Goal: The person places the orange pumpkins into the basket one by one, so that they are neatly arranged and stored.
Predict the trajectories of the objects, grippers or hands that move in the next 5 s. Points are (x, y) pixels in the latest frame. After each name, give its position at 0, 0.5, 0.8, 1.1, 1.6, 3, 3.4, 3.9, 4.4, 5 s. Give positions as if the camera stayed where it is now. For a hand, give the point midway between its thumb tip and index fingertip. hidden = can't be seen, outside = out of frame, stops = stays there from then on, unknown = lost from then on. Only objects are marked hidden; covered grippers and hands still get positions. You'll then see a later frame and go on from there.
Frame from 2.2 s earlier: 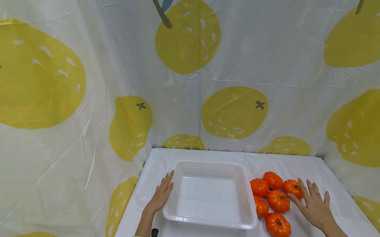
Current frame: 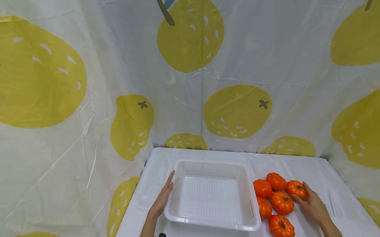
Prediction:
small orange pumpkin: (297, 190) (298, 187) (295, 179) (288, 174) (273, 170) (221, 168) (210, 169) (201, 171) (194, 174) (192, 177)
right hand: (305, 188) (308, 185) (304, 178) (296, 174) (280, 169) (226, 167) (214, 168) (206, 170) (199, 173) (197, 176)

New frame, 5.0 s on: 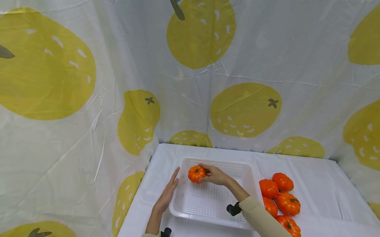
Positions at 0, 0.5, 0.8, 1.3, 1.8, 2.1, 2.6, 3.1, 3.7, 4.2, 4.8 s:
right hand: (202, 174) (199, 176) (200, 178) (199, 178) (200, 178) (200, 177) (213, 169) (236, 163) (280, 168) (286, 177) (283, 181)

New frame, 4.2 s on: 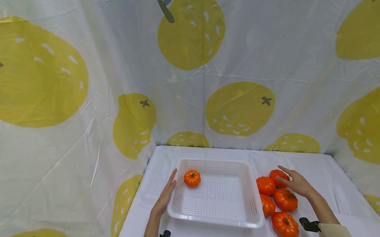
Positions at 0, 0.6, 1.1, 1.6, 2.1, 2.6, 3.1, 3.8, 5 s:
small orange pumpkin: (278, 178) (279, 178) (282, 178) (284, 180) (283, 180) (283, 179) (285, 180) (286, 181) (283, 172)
right hand: (282, 173) (280, 178) (286, 176) (287, 176) (288, 177) (287, 176) (286, 179) (290, 180) (287, 171)

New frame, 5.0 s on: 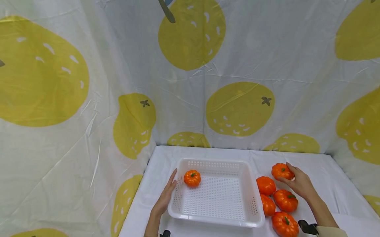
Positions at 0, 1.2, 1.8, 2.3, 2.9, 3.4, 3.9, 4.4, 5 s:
small orange pumpkin: (283, 172) (250, 163) (234, 162) (222, 168) (212, 175) (209, 179) stops
right hand: (287, 171) (256, 161) (239, 161) (226, 168) (216, 174) (213, 178) (213, 180) (214, 179) (216, 178)

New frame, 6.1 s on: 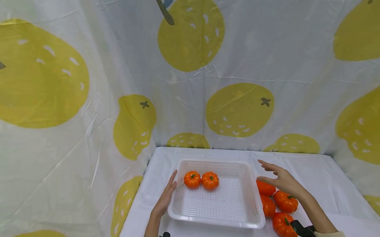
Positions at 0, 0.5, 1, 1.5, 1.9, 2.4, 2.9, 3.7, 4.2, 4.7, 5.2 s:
small orange pumpkin: (286, 201) (286, 201) (286, 201) (286, 201) (289, 199) (289, 198) (287, 192) (267, 173) (250, 171) (239, 171) (231, 173)
right hand: (263, 170) (287, 183) (297, 197) (291, 199) (294, 198) (295, 197) (293, 190) (273, 172) (256, 170) (244, 170) (235, 173)

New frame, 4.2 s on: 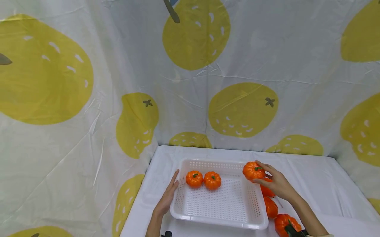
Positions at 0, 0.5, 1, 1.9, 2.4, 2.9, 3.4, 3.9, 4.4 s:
small orange pumpkin: (254, 171) (241, 171) (234, 174) (230, 180) stops
right hand: (259, 171) (246, 171) (237, 173) (234, 180) (234, 182) (236, 179) (245, 172) (268, 175) (272, 185)

